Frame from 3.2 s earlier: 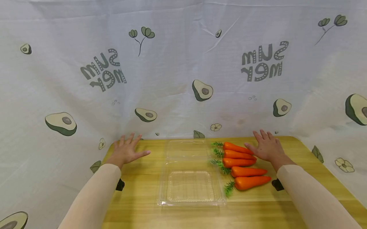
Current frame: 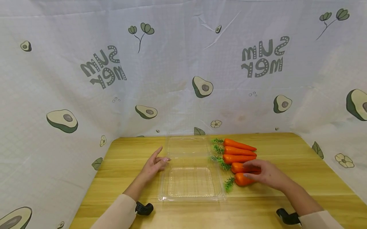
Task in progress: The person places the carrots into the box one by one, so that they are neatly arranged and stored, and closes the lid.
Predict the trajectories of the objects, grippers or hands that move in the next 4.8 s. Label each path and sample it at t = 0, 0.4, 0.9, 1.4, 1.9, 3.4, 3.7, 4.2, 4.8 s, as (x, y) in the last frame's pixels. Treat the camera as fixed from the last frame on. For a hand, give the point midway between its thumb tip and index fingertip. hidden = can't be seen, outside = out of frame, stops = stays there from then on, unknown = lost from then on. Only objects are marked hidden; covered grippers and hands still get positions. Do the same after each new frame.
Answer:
orange carrot with green leaves: (249, 179) (249, 179) (248, 180) (247, 180) (247, 180) (241, 163) (238, 164) (231, 165) (222, 167)
right hand: (249, 173) (248, 177) (247, 180) (246, 183) (246, 183) (244, 164) (240, 165) (234, 167) (226, 170)

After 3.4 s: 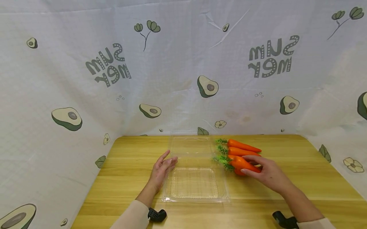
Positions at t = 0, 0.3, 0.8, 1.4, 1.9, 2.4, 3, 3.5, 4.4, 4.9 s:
orange carrot with green leaves: (245, 165) (243, 165) (235, 167) (227, 169) (218, 169) (211, 172) (202, 177) (195, 184) (196, 192) (198, 192)
right hand: (249, 166) (245, 167) (239, 169) (231, 171) (223, 172) (215, 176) (205, 181) (197, 187) (196, 195) (198, 187)

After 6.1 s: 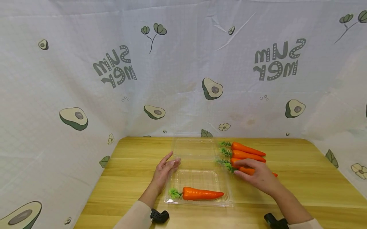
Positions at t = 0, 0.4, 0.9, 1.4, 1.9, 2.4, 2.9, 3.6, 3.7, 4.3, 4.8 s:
orange carrot with green leaves: (252, 172) (252, 172) (252, 172) (254, 173) (254, 174) (254, 173) (254, 167) (252, 164) (251, 163) (244, 163) (235, 164)
right hand: (241, 170) (250, 170) (256, 172) (258, 175) (257, 176) (258, 176) (259, 170) (256, 165) (256, 165) (249, 164) (240, 165)

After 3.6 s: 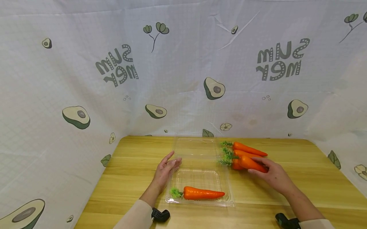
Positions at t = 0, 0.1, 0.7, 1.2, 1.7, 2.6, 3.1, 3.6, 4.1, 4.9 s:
orange carrot with green leaves: (253, 165) (253, 164) (246, 163) (237, 164) (230, 166) (220, 169) (214, 171) (207, 175) (202, 180) (202, 182)
right hand: (257, 166) (257, 165) (251, 164) (242, 165) (236, 168) (224, 172) (218, 174) (211, 178) (204, 183) (204, 184)

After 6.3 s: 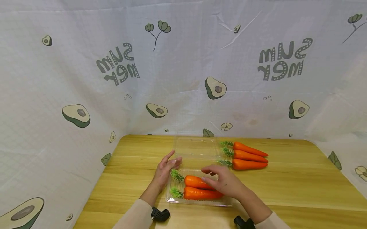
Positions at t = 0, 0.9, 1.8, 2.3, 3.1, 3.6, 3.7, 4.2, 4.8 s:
orange carrot with green leaves: (248, 165) (248, 165) (246, 165) (247, 167) (249, 157) (239, 155) (237, 155) (229, 159) (218, 161)
right hand: (208, 177) (245, 159) (250, 168) (251, 169) (254, 157) (244, 157) (242, 158) (234, 162) (223, 164)

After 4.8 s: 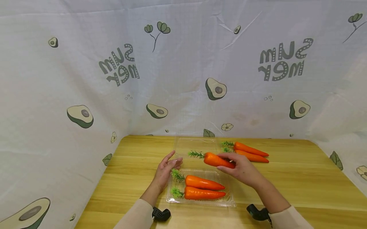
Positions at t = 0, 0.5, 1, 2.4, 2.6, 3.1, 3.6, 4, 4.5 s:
orange carrot with green leaves: (219, 162) (209, 164) (205, 166) (205, 177) stops
right hand: (224, 164) (214, 166) (209, 168) (210, 176) (213, 172) (228, 160) (244, 154) (252, 156) (254, 159)

